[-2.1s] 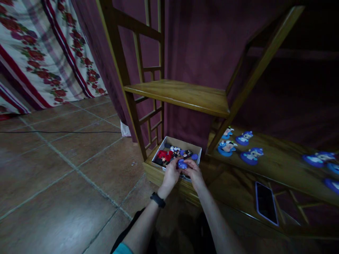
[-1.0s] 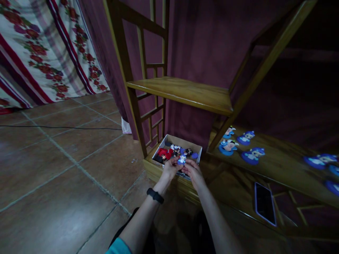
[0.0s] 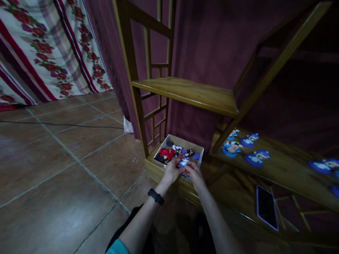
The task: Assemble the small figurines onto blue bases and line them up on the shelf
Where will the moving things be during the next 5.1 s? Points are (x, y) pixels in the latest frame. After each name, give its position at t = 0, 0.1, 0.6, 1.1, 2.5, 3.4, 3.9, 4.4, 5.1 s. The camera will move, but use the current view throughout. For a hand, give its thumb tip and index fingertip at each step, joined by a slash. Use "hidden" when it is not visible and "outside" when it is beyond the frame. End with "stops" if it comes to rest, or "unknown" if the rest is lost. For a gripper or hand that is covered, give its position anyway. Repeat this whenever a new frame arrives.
small purple and white figurine on blue base: (184, 162) (184, 162) (184, 161) (183, 159) (184, 158) (185, 156) stops
left hand: (187, 169)/(183, 162) (187, 169)/(183, 163) (189, 167)/(188, 164) (189, 164)/(188, 162) stops
right hand: (185, 165)/(186, 164) (185, 165)/(186, 164) (188, 164)/(188, 161) (187, 164)/(187, 159) (187, 164)/(188, 158) stops

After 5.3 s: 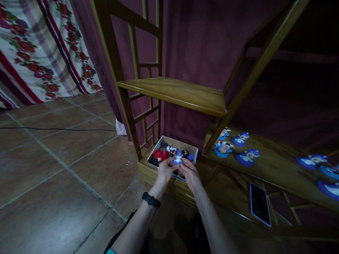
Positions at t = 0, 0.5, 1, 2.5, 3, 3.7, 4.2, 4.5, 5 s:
small purple and white figurine on blue base: (178, 158) (177, 163) (181, 198) (181, 214) (181, 217) (184, 220) (182, 215) (182, 215) (181, 212)
left hand: (181, 165)/(177, 159) (181, 170)/(177, 164) (186, 212)/(181, 199) (186, 233)/(184, 217) (187, 236)/(183, 218) (188, 237)/(184, 217) (186, 231)/(184, 212) stops
right hand: (182, 165)/(183, 159) (182, 170)/(182, 164) (188, 212)/(186, 197) (187, 223)/(185, 214) (186, 224)/(185, 216) (188, 238)/(185, 218) (185, 233)/(182, 213) (185, 230)/(182, 211) (185, 229)/(182, 209)

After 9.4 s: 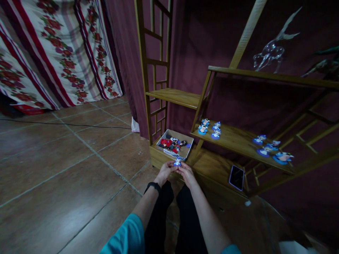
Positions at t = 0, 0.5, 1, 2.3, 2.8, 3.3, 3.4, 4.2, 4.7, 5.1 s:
small purple and white figurine on blue base: (177, 162) (177, 163) (177, 164) (178, 163) (179, 163) (181, 165) (182, 166) (183, 167) stops

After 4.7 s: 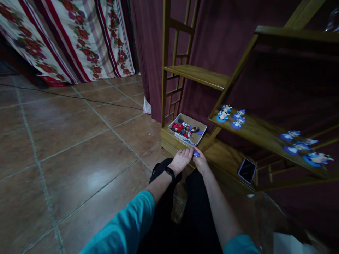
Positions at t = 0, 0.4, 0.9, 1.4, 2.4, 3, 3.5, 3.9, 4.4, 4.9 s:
small purple and white figurine on blue base: (195, 153) (195, 154) (191, 148) (190, 147) stops
left hand: (189, 156)/(194, 148) (189, 155)/(194, 149) (191, 154)/(192, 151) (191, 152)/(190, 148) (188, 149)/(190, 147) (186, 148)/(188, 146) (186, 148)/(188, 148) (186, 148)/(188, 145) (189, 149)/(187, 146) (190, 151)/(189, 145)
right hand: (192, 157)/(193, 146) (192, 157)/(193, 146) (192, 154)/(191, 148) (192, 152)/(192, 147) (192, 151)/(191, 147) (192, 151)/(193, 149) (191, 151)/(191, 147) (192, 150)/(192, 146) stops

